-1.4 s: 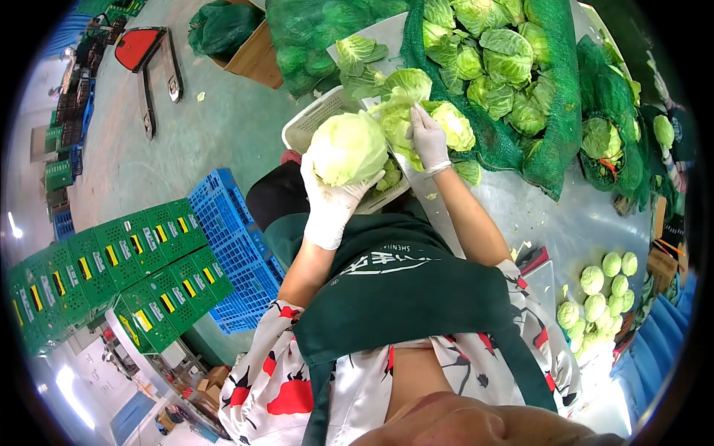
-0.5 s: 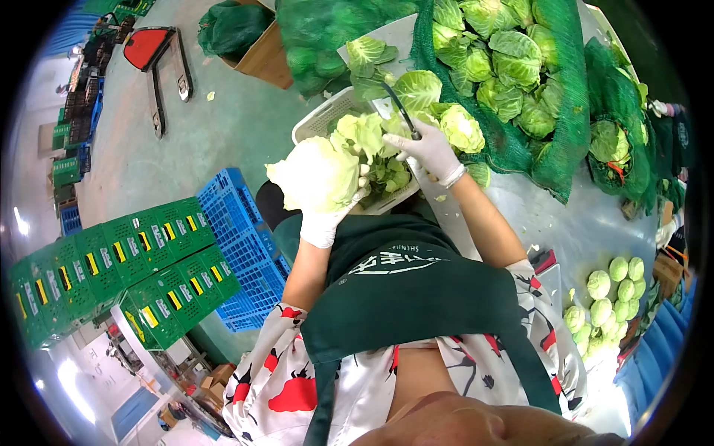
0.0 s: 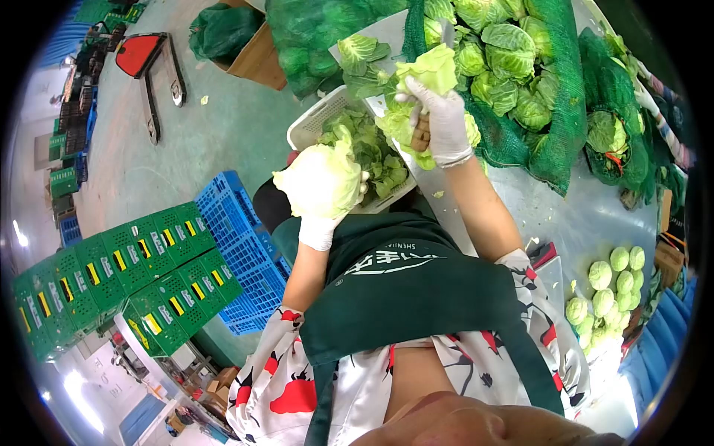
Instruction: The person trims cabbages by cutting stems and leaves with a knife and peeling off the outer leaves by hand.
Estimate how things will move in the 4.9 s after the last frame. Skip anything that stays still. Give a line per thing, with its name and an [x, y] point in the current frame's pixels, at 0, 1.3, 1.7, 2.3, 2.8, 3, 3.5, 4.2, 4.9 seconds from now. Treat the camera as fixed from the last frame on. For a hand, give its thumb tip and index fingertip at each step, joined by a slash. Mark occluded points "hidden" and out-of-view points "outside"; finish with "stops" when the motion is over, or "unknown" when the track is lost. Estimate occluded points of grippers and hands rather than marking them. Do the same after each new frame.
curved knife with wooden handle: [421, 129] hidden hidden [536, 160] [533, 171] [530, 178] [458, 141] [450, 132] [443, 124]
pale green cabbage: [322, 181] [609, 281] [601, 275] stops
green cabbage: [509, 52] [509, 52] [509, 52] [512, 51] [505, 52] [463, 69] [418, 126] [415, 119] [396, 131]
left hand: [304, 164]/[340, 155] [380, 120]/[393, 118] [412, 118]/[410, 113] [522, 65]/[512, 19] [523, 68]/[503, 19] [485, 84]/[462, 35] [433, 142]/[397, 91] [430, 137]/[397, 93] [394, 139]/[374, 104]
right hand: [399, 91]/[397, 88] [617, 294]/[614, 286] [611, 294]/[611, 289] [523, 171]/[520, 165] [520, 178]/[515, 172] [517, 179]/[519, 170] [457, 150]/[462, 133] [442, 137]/[444, 133] [430, 133]/[447, 132]

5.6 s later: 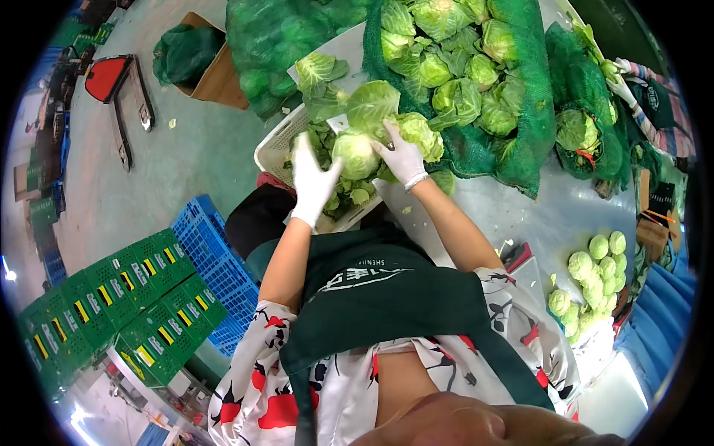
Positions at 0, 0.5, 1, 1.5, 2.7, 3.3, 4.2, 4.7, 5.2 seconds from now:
curved knife with wooden handle: [377, 144] [352, 149] [367, 141] [386, 133] [387, 134] [380, 141] hidden hidden [363, 149]
green cabbage: [355, 155] [351, 157] [339, 162] [361, 154] [379, 150] [379, 152] [351, 177] [376, 160] [373, 158]
left hand: [341, 161]/[302, 134] [369, 175]/[335, 142] [344, 166]/[324, 148] [365, 180]/[325, 118] [394, 175]/[363, 131] [391, 174]/[358, 137] [360, 176]/[334, 163] [381, 182]/[364, 137] [387, 178]/[358, 148]
right hand: [374, 144]/[386, 123] [361, 153]/[365, 133] [392, 131]/[395, 123] [394, 130]/[367, 144] [394, 148]/[402, 138] [390, 154]/[400, 139] [425, 144]/[424, 136] [442, 141]/[450, 135] [382, 158]/[386, 140]

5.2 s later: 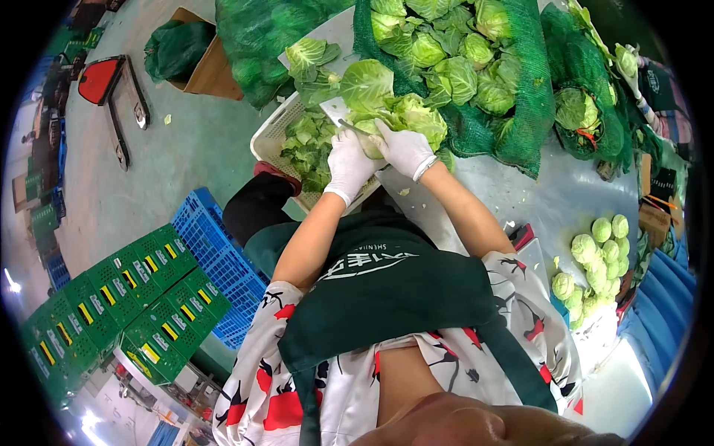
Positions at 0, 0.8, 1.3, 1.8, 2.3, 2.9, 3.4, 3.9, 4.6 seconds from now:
curved knife with wooden handle: [357, 130] [384, 121] [406, 114] [557, 228] [494, 192] [378, 143] [481, 106] [481, 105] [425, 140]
green cabbage: [367, 139] [293, 163] [374, 141] [572, 204] [563, 262] stops
green cabbage: [452, 81] [452, 81] [452, 81] [452, 81] [452, 81] [452, 81] [452, 81] [452, 87] [378, 124]
pile of loose cabbage leaves: [398, 113] [398, 113] [398, 113] [388, 115] [381, 120] [337, 138] [308, 144] stops
left hand: [383, 159]/[351, 130] [262, 164]/[307, 146] [351, 143]/[358, 143] [390, 121]/[383, 99] [415, 130]/[399, 75] [357, 169]/[356, 123] [354, 97]/[363, 82] [459, 67]/[440, 64] [385, 130]/[380, 111]
right hand: [376, 139]/[380, 120] [380, 126]/[391, 116] [388, 155]/[398, 115] [581, 216]/[571, 206] [565, 230]/[568, 233] [388, 163]/[388, 140] [474, 100]/[482, 91] [474, 104]/[472, 103] [412, 152]/[417, 125]

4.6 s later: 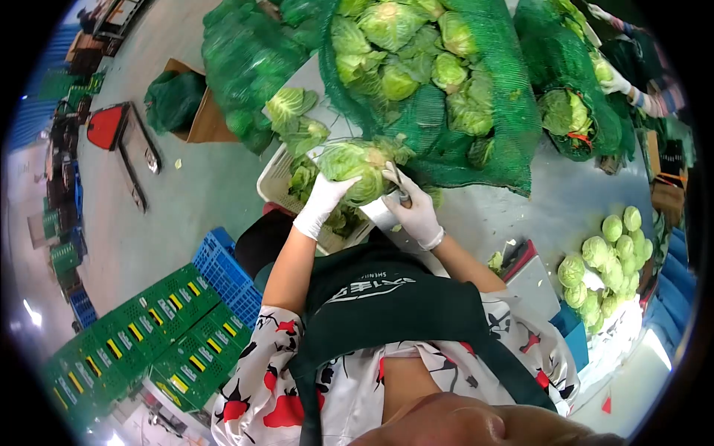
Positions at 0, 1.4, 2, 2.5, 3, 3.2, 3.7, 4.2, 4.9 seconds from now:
curved knife with wooden handle: [399, 184] hidden [357, 180] [329, 180] [332, 174] [344, 176] hidden hidden hidden
green cabbage: [357, 171] [360, 176] [325, 209] [300, 201] [316, 190] [341, 186] [346, 192] [327, 198] [355, 181]
left hand: [361, 179]/[355, 159] [377, 191]/[361, 176] [310, 212]/[312, 200] [291, 210]/[285, 197] [305, 195]/[303, 184] [339, 189]/[328, 184] [343, 200]/[329, 189] [336, 207]/[324, 204] [357, 209]/[325, 167]
right hand: [388, 197]/[390, 171] [392, 194]/[398, 191] [355, 191]/[353, 168] [321, 205]/[331, 189] [339, 190]/[341, 172] [351, 187]/[359, 168] [376, 174]/[374, 174] [375, 187]/[374, 180] [376, 176]/[377, 164]

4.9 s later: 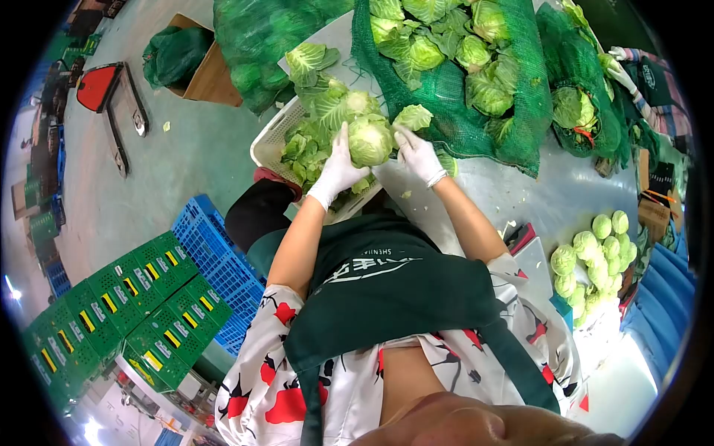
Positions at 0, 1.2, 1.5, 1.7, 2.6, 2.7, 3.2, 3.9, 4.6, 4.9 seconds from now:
curved knife with wooden handle: hidden hidden hidden [376, 140] hidden hidden hidden [358, 159] [376, 120] [388, 123]
green cabbage: [369, 142] [343, 154] [369, 152] [374, 150] [353, 163] [345, 164] [292, 175] [320, 168] [296, 173] [303, 175]
left hand: [370, 169]/[342, 122] [351, 159]/[327, 147] [376, 175]/[348, 134] [378, 171]/[354, 131] [365, 163]/[328, 149] [346, 157]/[335, 155] [253, 176]/[281, 153] [318, 169]/[303, 144] [268, 168]/[300, 145] [272, 168]/[306, 150]
right hand: [396, 136]/[395, 127] [409, 140]/[408, 132] [421, 130]/[430, 115] [387, 150]/[390, 129] [397, 133]/[397, 127] [400, 131]/[402, 127] [374, 142]/[376, 132] [337, 172]/[344, 141] [373, 149]/[373, 138] [356, 158]/[361, 136]

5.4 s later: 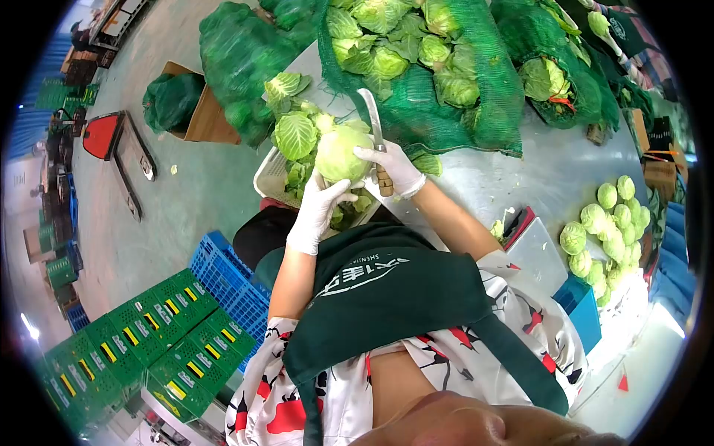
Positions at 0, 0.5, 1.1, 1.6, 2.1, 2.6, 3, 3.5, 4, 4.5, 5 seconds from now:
curved knife with wooden handle: [376, 132] [467, 133] [545, 185] [574, 210] [542, 180] [482, 137] [480, 128] [396, 145] [366, 145] [354, 150] [341, 155]
green cabbage: [344, 154] [438, 130] [590, 215] stops
leafy green cabbage: [388, 61] [388, 61] [388, 61] [388, 61] [388, 61] [393, 58] [392, 70] [335, 155] [339, 151] [338, 151] [317, 176]
bunch of cabbage leaves and stem: [307, 133] [325, 136] [336, 138] [342, 157] [337, 176] hidden hidden hidden hidden hidden hidden
left hand: [347, 182]/[340, 156] [310, 168]/[300, 142] [357, 150]/[345, 115] [334, 152]/[329, 142] [326, 117]/[319, 101] [386, 36]/[388, 52] [388, 58]/[381, 68] [329, 170]/[316, 141] [332, 166]/[320, 138] [345, 165]/[320, 133] [315, 164]/[314, 159]
right hand: [355, 151]/[349, 138] [462, 128]/[439, 126] [600, 220]/[593, 217] [589, 207]/[585, 201] [495, 132]/[492, 127] [469, 149]/[466, 145] [467, 143]/[463, 138] [399, 152]/[400, 143] [366, 158]/[373, 155] [369, 156]/[372, 150] [355, 173]/[343, 142]

